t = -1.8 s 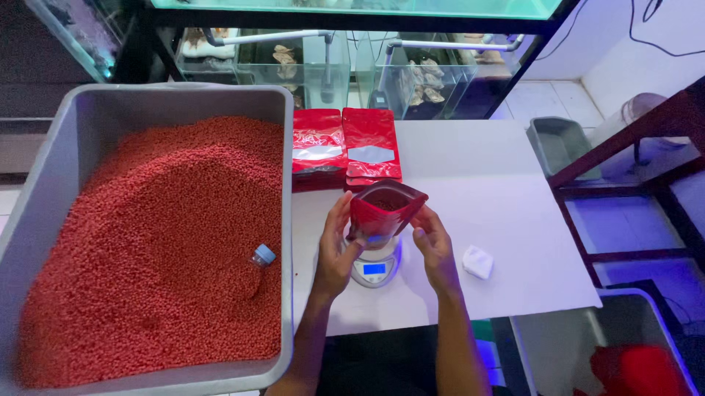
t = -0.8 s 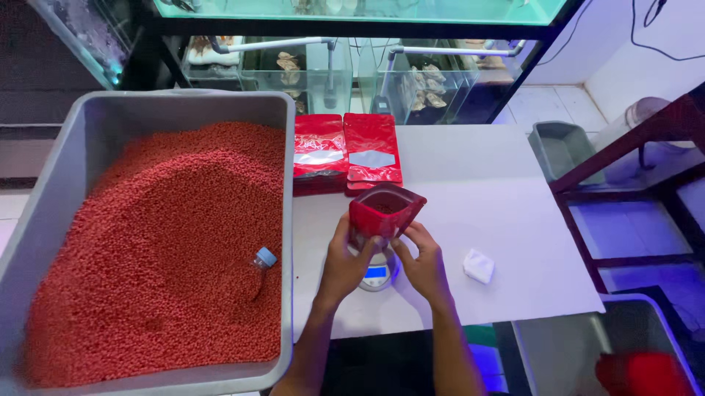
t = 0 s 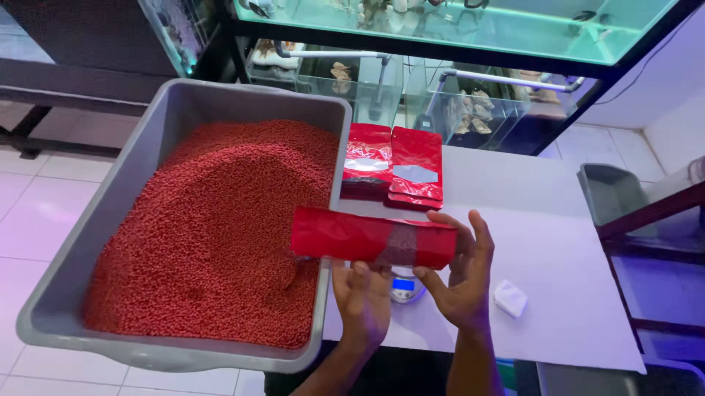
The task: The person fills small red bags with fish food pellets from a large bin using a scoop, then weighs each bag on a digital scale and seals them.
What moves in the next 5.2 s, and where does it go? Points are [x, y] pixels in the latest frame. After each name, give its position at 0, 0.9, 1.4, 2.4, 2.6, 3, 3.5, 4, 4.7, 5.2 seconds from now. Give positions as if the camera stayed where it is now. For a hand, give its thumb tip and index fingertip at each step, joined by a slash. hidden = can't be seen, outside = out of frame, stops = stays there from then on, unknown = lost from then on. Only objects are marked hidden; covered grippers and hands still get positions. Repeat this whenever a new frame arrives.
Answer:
red stand-up pouch: [372, 239] [379, 234] [422, 229] [424, 231] [423, 231] [423, 231] [427, 232] [489, 267] [496, 296] [493, 299]
left hand: [361, 265]/[346, 228] [384, 254]/[362, 227] [413, 252]/[409, 215] [390, 254]/[392, 201] [392, 255]/[393, 203] [395, 256]/[396, 207] [414, 247]/[412, 218] [474, 274]/[477, 251] [487, 285]/[495, 276] [507, 297]/[509, 290]
right hand: [416, 268]/[472, 213] [396, 270]/[418, 223] [407, 267]/[426, 245] [479, 252]/[445, 216] [455, 250]/[441, 219] [429, 253]/[437, 222] [423, 256]/[436, 229] [488, 281]/[496, 263] [505, 293]/[512, 288] [502, 295]/[509, 293]

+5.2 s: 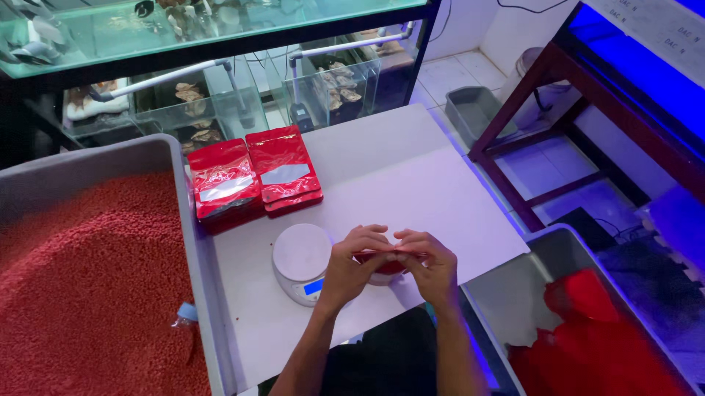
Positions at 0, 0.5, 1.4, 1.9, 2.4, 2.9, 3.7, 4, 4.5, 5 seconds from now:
red stand-up pouch: [386, 263] [387, 261] [390, 267] [389, 267] [390, 268] [391, 267] [389, 269] [403, 262] [517, 276] [590, 308]
left hand: [395, 256]/[393, 249] [388, 256]/[384, 242] [376, 256]/[372, 252] [393, 258]/[391, 253] [387, 264]/[381, 239] [384, 261]/[383, 245] [380, 256]/[377, 240] [395, 256]/[398, 241] [516, 265]/[522, 249] [577, 295]/[582, 286]
right hand: [393, 255]/[397, 250] [407, 251]/[406, 246] [411, 260]/[416, 258] [390, 259]/[399, 258] [407, 264]/[411, 249] [420, 262]/[417, 252] [401, 265]/[404, 240] [418, 256]/[420, 249] [538, 273]/[542, 275] [607, 320]/[616, 314]

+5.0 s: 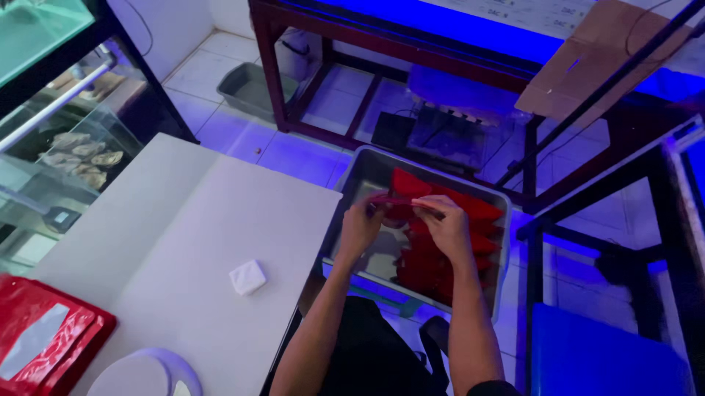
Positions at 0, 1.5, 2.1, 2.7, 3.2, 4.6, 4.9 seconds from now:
red stand-up pouch: [39, 335] [39, 335] [39, 335] [39, 335] [39, 335] [99, 349] outside
left hand: [386, 207]/[385, 197] [402, 209]/[385, 185] [362, 193]/[358, 169] [181, 302]/[174, 283] outside outside outside
right hand: [412, 210]/[413, 201] [410, 207]/[413, 194] [375, 212]/[379, 174] [218, 289]/[204, 250] [74, 373]/[42, 376] outside outside

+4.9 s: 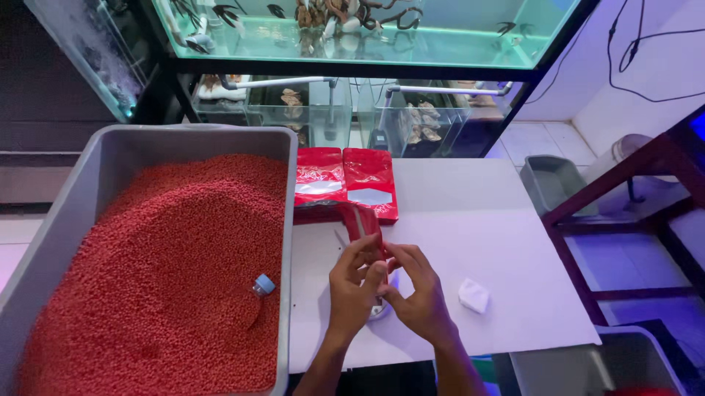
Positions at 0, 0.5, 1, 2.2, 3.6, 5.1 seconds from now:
red stand-up pouch: [365, 233] [362, 233] [356, 239] [400, 241] [405, 254] [412, 255]
left hand: [383, 262]/[378, 237] [399, 267]/[398, 248] [386, 276]/[376, 244] [375, 242]/[355, 216] [356, 232]/[361, 230] [360, 245]/[361, 221]
right hand: [376, 283]/[385, 243] [405, 267]/[398, 258] [401, 262]/[399, 251] [443, 289]/[432, 254] [449, 281]/[438, 268] [447, 281]/[447, 257]

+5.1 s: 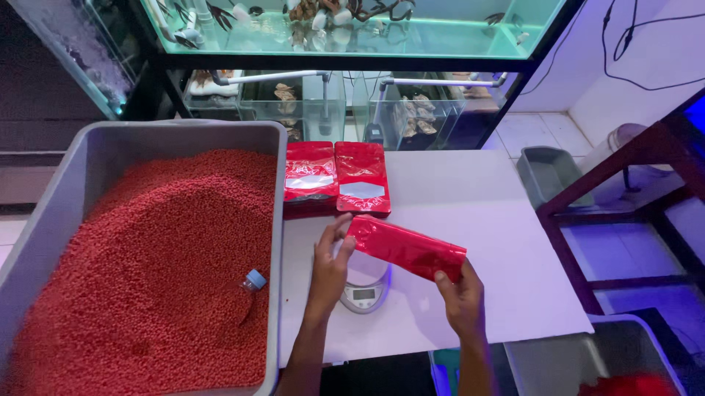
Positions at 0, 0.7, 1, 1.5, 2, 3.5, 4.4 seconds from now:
red stand-up pouch: [405, 249] [377, 251] [303, 247] [114, 321] [69, 320] [122, 294] [153, 291]
clear bottle scoop with blue cap: [243, 296] [243, 296] [243, 296] [243, 296] [245, 293] [194, 272] [193, 218]
left hand: [350, 239]/[352, 215] [391, 282]/[359, 213] [341, 265]/[308, 236] [176, 322]/[86, 304] [136, 322]/[2, 310] [161, 308]/[67, 289] [189, 316]/[108, 280]
right hand: [438, 273]/[438, 249] [393, 289]/[400, 278] [341, 313]/[332, 233] [224, 292]/[206, 270] [260, 301]/[250, 277] [198, 291]/[184, 269] [229, 218]/[198, 192]

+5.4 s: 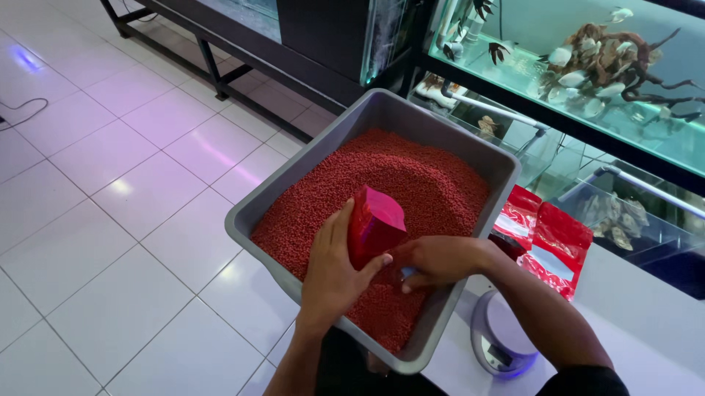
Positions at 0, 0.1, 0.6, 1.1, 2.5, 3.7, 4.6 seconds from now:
clear bottle scoop with blue cap: [397, 275] [403, 267] [447, 193] [411, 189] [419, 195] [440, 196] [397, 268]
right hand: [400, 289]/[391, 275] [411, 277]/[405, 275] [474, 211]/[462, 177] [434, 206]/[417, 180] [440, 217]/[430, 188] [464, 202]/[456, 184] [404, 274]/[406, 254]

